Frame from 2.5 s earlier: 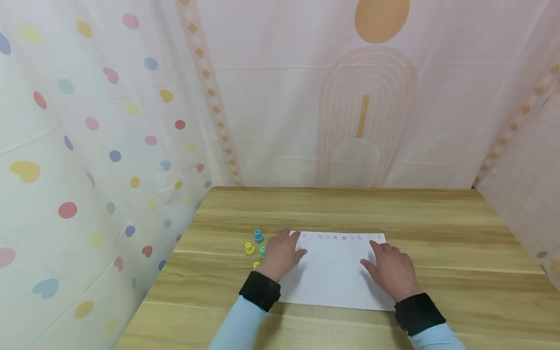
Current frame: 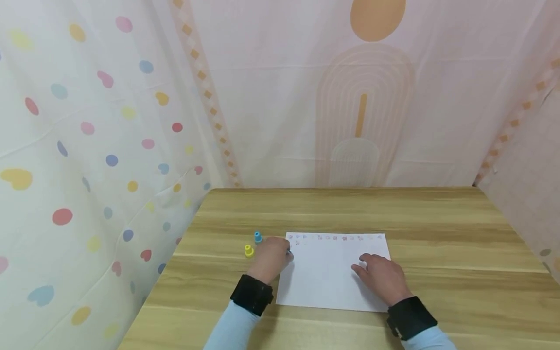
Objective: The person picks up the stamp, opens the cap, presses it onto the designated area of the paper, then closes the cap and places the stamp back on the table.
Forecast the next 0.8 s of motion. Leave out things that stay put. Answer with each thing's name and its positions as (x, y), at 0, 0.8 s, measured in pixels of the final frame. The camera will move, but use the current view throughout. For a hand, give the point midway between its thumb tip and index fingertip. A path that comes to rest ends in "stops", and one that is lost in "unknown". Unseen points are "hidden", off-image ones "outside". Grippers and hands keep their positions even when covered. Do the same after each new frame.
blue stamp: (289, 253) (326, 251)
left hand: (278, 254) (315, 250)
right hand: (344, 265) (328, 254)

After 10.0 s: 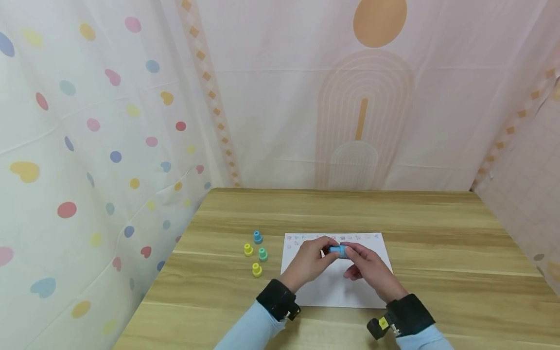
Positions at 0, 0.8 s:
blue stamp: (339, 251) (334, 269)
left hand: (327, 250) (324, 269)
right hand: (330, 245) (345, 261)

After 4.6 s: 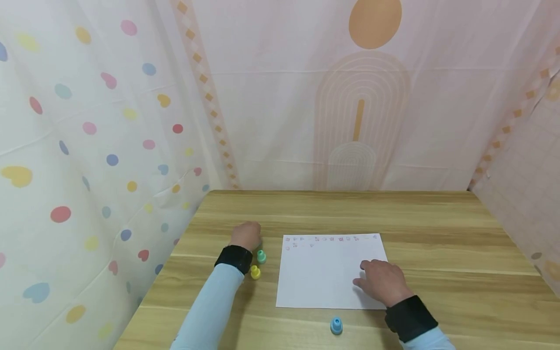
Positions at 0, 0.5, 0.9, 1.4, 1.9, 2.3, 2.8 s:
blue stamp: hidden hidden hidden (284, 231) (304, 243) (325, 256) (338, 260)
left hand: (247, 235) (247, 235) (254, 231) (271, 233) (292, 244) (312, 255) (325, 260)
right hand: (345, 276) (345, 275) (345, 275) (343, 272) (338, 270) (331, 261) (330, 252)

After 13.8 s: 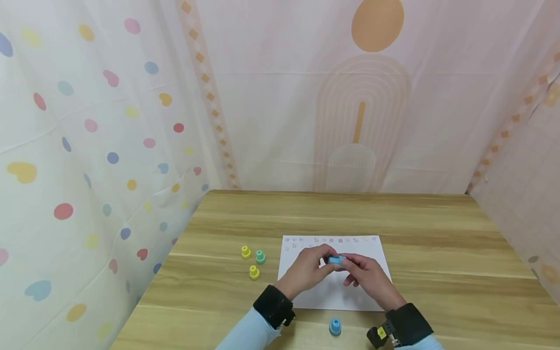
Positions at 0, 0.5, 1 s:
right hand: (325, 255) (335, 250) (341, 263)

